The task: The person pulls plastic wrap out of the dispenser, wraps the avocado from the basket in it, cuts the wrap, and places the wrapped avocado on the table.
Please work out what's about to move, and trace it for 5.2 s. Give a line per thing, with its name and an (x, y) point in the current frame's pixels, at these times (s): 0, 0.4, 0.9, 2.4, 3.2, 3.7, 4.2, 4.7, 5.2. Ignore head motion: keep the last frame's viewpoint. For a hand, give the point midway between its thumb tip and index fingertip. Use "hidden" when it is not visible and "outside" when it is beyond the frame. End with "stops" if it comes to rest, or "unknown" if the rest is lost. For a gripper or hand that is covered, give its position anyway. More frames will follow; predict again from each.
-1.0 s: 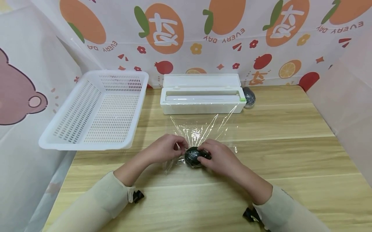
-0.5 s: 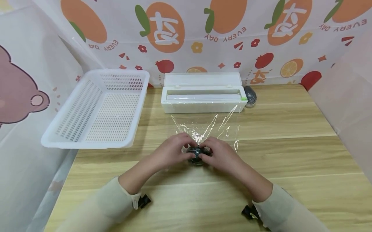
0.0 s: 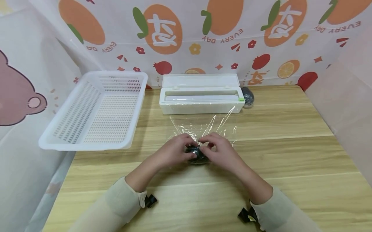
dark green avocado: (196, 155) (195, 154) (195, 153) (195, 150) (196, 145) (196, 144) (197, 142) (196, 141) (196, 139)
clear plastic wrap sheet: (202, 131) (199, 130) (200, 131) (199, 127) (198, 124) stops
left hand: (187, 153) (183, 154) (166, 155) (183, 149) (187, 145) (187, 137) (188, 142) (187, 140) (185, 140)
right hand: (189, 146) (186, 151) (185, 150) (186, 149) (187, 144) (188, 142) (189, 138) stops

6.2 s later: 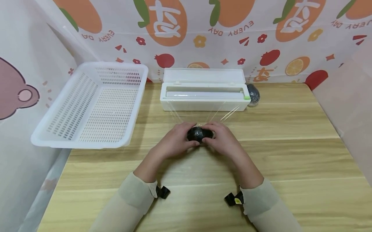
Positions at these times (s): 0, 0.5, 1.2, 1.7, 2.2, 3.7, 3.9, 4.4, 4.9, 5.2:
dark green avocado: (198, 135) (201, 134) (200, 132) (199, 130) (199, 130) (202, 126) (203, 125) (201, 123) (201, 120) (201, 119)
left hand: (188, 133) (192, 135) (190, 131) (188, 130) (188, 130) (193, 126) (193, 124) (191, 123) (190, 121) (190, 118)
right hand: (192, 134) (196, 126) (192, 132) (193, 130) (194, 128) (194, 124) (195, 125) (195, 123) (193, 120) (192, 120)

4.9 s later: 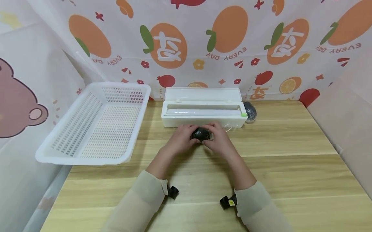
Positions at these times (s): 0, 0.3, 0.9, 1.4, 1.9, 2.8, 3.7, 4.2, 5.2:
clear plastic wrap sheet: (203, 128) (202, 127) (201, 128) (202, 126) (203, 127) (202, 126) (204, 128) (205, 127) (210, 131)
right hand: (193, 135) (192, 134) (192, 132) (194, 131) (199, 132) (193, 130) (198, 131) (198, 130) (226, 114)

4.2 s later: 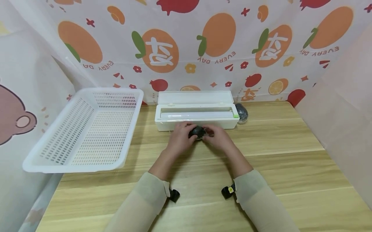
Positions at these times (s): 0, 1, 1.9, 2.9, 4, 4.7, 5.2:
clear plastic wrap sheet: (199, 130) (201, 136) (202, 131) (208, 134) (216, 129) stops
left hand: (187, 131) (186, 132) (186, 131) (188, 130) (229, 117) (227, 119) (224, 118)
right hand: (192, 132) (218, 115) stops

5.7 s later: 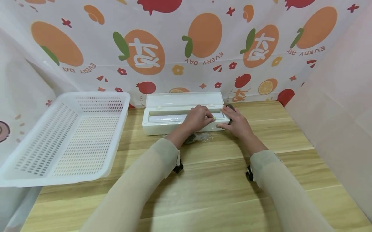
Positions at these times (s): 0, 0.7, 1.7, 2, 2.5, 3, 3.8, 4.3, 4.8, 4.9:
left hand: (205, 119) (202, 120) (183, 122) (181, 122) (165, 123) (158, 121) (154, 122) (145, 121) (141, 121) (140, 121)

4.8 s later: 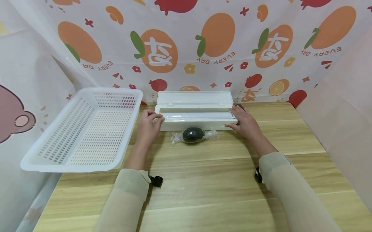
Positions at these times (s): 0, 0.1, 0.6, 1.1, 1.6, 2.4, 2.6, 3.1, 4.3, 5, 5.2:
clear plastic wrap sheet: (196, 134) (196, 134) (196, 134) (196, 134) (196, 134) (204, 137) (204, 137) (203, 137) (196, 136) stops
left hand: (153, 117) (152, 117) (149, 117) (149, 117) (151, 115) (183, 135) (184, 135) (184, 136) (186, 133) (182, 140) (182, 138)
right hand: (220, 117) (220, 118) (220, 117) (220, 117) (220, 117) (220, 125) (215, 133) (198, 130) (188, 140) (191, 136) (190, 135)

